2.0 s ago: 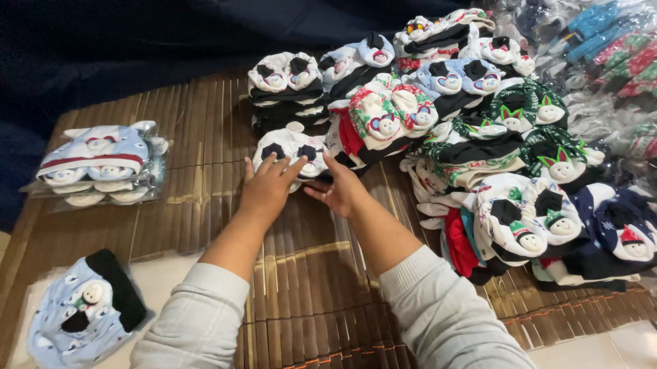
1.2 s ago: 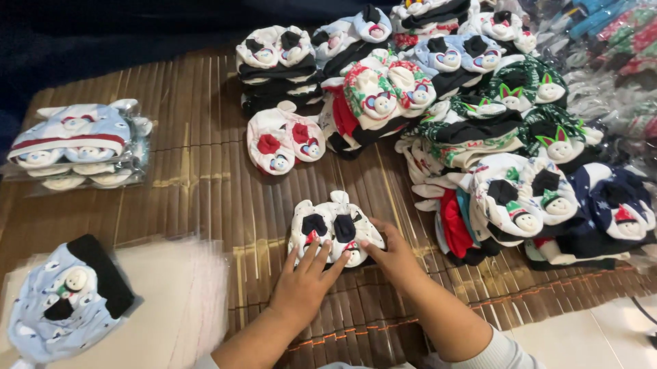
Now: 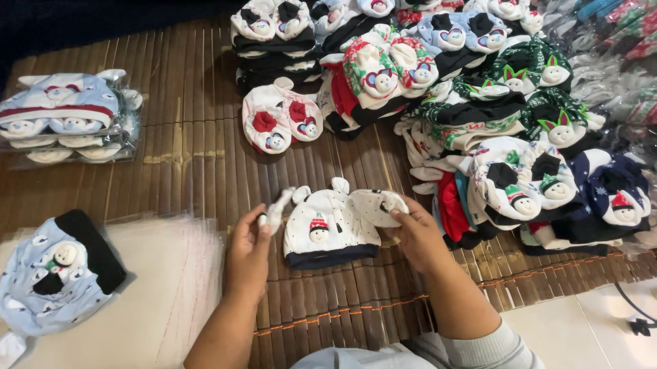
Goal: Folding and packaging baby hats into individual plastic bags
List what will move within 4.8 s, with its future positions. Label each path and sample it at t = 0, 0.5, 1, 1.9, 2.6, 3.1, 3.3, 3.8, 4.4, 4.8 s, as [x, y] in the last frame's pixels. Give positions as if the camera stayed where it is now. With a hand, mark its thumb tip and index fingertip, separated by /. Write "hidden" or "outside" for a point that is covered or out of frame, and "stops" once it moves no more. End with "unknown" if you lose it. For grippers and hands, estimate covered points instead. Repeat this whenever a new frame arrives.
white baby hat with ears and navy brim: [331, 228] [331, 228] [331, 225] [330, 223] [329, 217] [331, 215] [332, 216] [334, 217] [334, 214] [339, 211]
white snowman baby bootie: [275, 212] [261, 222] [257, 225] [257, 225] [257, 225] [257, 225] [257, 225] [257, 225] [251, 217] [281, 201]
white snowman baby bootie: [378, 207] [385, 207] [385, 205] [397, 206] [334, 254] [348, 247] [356, 248] [357, 248] stops
left hand: [265, 228]/[263, 206] [259, 251]/[264, 243] [325, 262]/[326, 221] [316, 247]/[321, 221] [320, 230]/[322, 206] [324, 236]/[329, 221] [319, 239]/[330, 223] [316, 246]/[329, 227] [299, 249]/[303, 236] [311, 250]/[314, 239]
right hand: [393, 212]/[391, 192] [396, 245]/[372, 218] [386, 250]/[370, 211] [401, 229]/[395, 206] [339, 278]/[328, 249] [355, 259]/[345, 249] [368, 255]/[360, 244] [366, 251]/[362, 241] [252, 257]/[242, 219] [293, 208]/[290, 190]

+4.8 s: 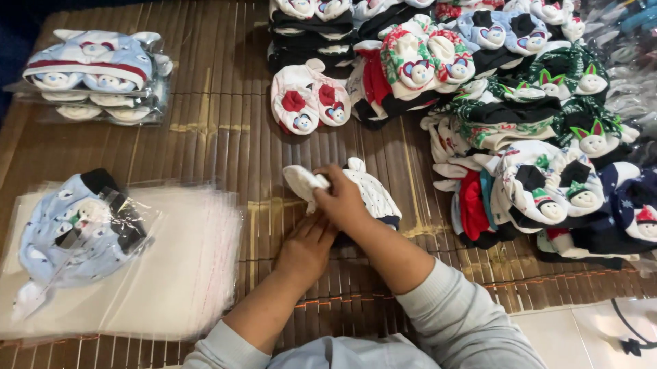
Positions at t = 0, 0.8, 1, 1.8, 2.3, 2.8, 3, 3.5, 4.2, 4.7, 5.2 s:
white baby hat with ears and navy brim: [364, 200] [354, 198] [352, 195] [350, 197] [347, 198] [348, 200] stops
white snowman baby bootie: [305, 184] [335, 232] [332, 234] [328, 239] stops
clear plastic bag: hidden hidden hidden hidden hidden hidden hidden hidden [158, 262] [153, 256] [199, 248]
light blue baby hat set with black brim: [80, 230] [80, 230] [80, 230] [80, 230] [80, 230] [80, 230] [80, 230] [80, 230] [80, 230] [80, 230] [94, 217]
left hand: [334, 236]/[337, 225] [325, 207]/[319, 209] [327, 213]/[326, 209] [315, 227]/[325, 226] [313, 228]/[321, 228] [311, 232]/[315, 231] [235, 229]/[225, 214] [79, 315]/[28, 294] [161, 287]/[153, 266] [186, 297]/[162, 252] [181, 274]/[146, 246]
right hand: [317, 193]/[315, 174] [344, 247]/[328, 229] [341, 242]/[329, 223] [347, 250]/[333, 234] [385, 232]/[382, 223] [389, 237]/[389, 229] [393, 237]/[390, 226] [387, 236]/[385, 226] [236, 274]/[199, 232] [210, 234]/[196, 237] [286, 223]/[273, 232]

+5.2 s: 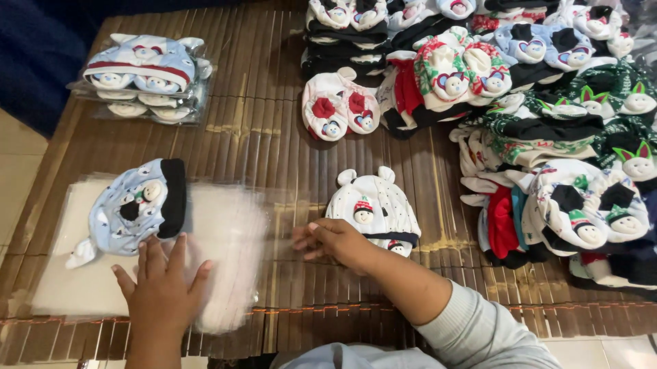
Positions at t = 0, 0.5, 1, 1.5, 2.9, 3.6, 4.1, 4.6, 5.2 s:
white baby hat with ears and navy brim: [373, 210] [373, 210] [371, 212] [391, 214] [407, 203] stops
white snowman baby bootie: [355, 247] [355, 247] [355, 247] [395, 254] hidden hidden hidden hidden hidden
white snowman baby bootie: [398, 247] [398, 247] [398, 247] [437, 243] hidden hidden hidden hidden hidden
clear plastic bag: [231, 244] [271, 239] [280, 233] [284, 224] [293, 204] [293, 204] [294, 202] [291, 197] [297, 193]
light blue baby hat set with black brim: [137, 208] [151, 208] stops
left hand: [210, 268]/[180, 239] [247, 263]/[253, 226] [312, 243]/[284, 215] [318, 246]/[307, 209] [402, 236]/[407, 228] [398, 233]/[396, 215] [329, 272]/[326, 253] [314, 266]/[329, 254] [304, 259]/[327, 236]
right hand: [312, 227]/[298, 235] [387, 227]/[382, 217] [393, 224]/[424, 226] [421, 217]/[431, 200] [434, 211]/[439, 192] [423, 240]/[423, 211] stops

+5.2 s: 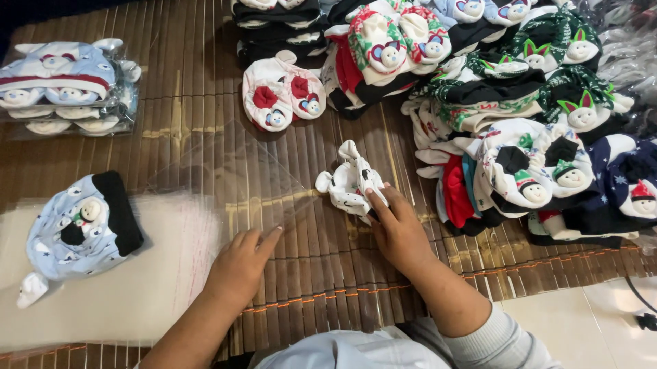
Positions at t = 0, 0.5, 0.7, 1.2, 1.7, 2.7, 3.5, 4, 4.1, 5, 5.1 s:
white baby hat with ears and navy brim: [353, 184] [354, 185] [355, 185] [322, 251] [315, 223] [319, 214] [318, 203] [320, 189] stops
clear plastic bag: [236, 190] [247, 190] [249, 190] [271, 195] [284, 206] [291, 198] [287, 187] [310, 190] stops
left hand: [257, 256]/[277, 229] [254, 240]/[264, 220] [258, 234]/[266, 215] [270, 221]/[274, 201] [277, 234]/[303, 217] [304, 249]/[308, 220] [339, 253]/[355, 228] [365, 272]/[379, 243] [361, 265]/[372, 236] [367, 271]/[381, 247] [367, 268]/[380, 245]
right hand: [373, 221]/[369, 190] [369, 218]/[366, 191] [372, 216]/[369, 190] [361, 265]/[345, 237] [344, 244]/[335, 216] [347, 241]/[348, 213] [351, 247]/[355, 230] [343, 228]/[351, 202] [336, 231]/[351, 198] [334, 248]/[319, 218] [329, 238]/[314, 213]

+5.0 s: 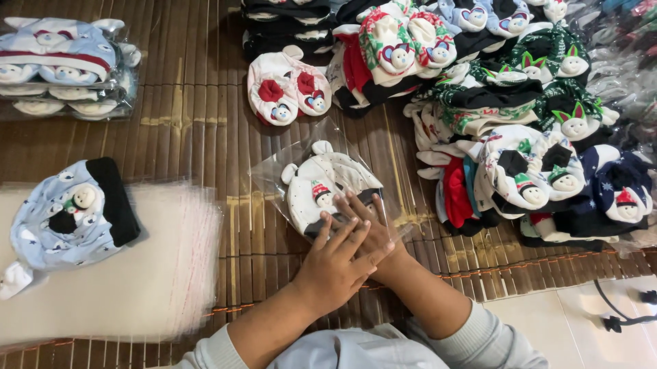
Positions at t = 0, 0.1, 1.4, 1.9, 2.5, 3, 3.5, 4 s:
white baby hat with ears and navy brim: [326, 187] [325, 184] [315, 169] [315, 166] [316, 169] [322, 174] stops
white snowman baby bootie: hidden hidden [352, 191] [350, 190] [349, 198] [341, 218] stops
clear plastic bag: [324, 187] [325, 186] [322, 183] [325, 191] [323, 199] [324, 210] [318, 212] [318, 214]
left hand: [373, 267]/[389, 244] [373, 264]/[388, 241] [363, 261]/[384, 238] [275, 220]/[257, 195] [273, 215]/[252, 185] [319, 183]/[315, 150] stops
right hand: [337, 243]/[325, 213] [332, 233]/[320, 208] [335, 239]/[324, 209] [415, 217]/[412, 228] [386, 200]/[386, 201] [327, 177]/[330, 150] [321, 181]/[322, 150] [321, 180]/[323, 151]

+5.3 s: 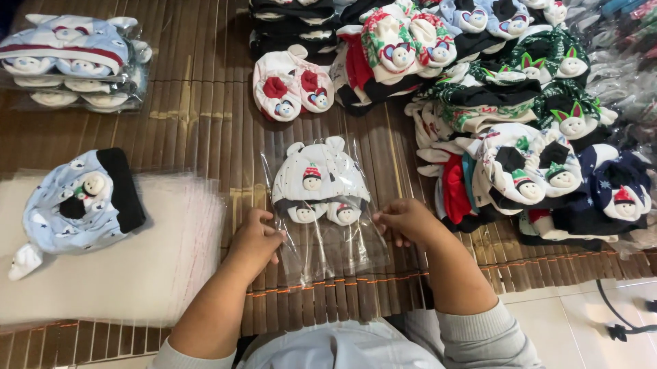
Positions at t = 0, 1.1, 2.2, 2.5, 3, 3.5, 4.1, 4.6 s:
white baby hat with ears and navy brim: [319, 176] [318, 178] [319, 160] [320, 170] [320, 171] [330, 182] stops
white snowman baby bootie: [306, 212] [305, 214] [305, 194] [306, 205] [306, 204] [311, 216] [323, 217] [322, 216]
white snowman baby bootie: [344, 213] [343, 217] [348, 194] [344, 206] [344, 207] [349, 220] [342, 221] [341, 220]
clear plastic bag: [322, 210] [322, 209] [321, 169] [322, 178] [320, 179] [328, 189] stops
left hand: [281, 236]/[270, 220] [282, 237]/[275, 227] [275, 216]/[278, 197] [281, 224]/[284, 200] [274, 215]/[264, 191] [277, 219]/[272, 200] [324, 179]/[327, 147] [327, 177]/[327, 148]
right hand: [380, 218]/[382, 219] [376, 228]/[374, 225] [378, 209]/[382, 203] [375, 215]/[377, 212] [377, 211]/[379, 211] [379, 226]/[385, 223] [331, 174]/[335, 151] [332, 170]/[334, 148]

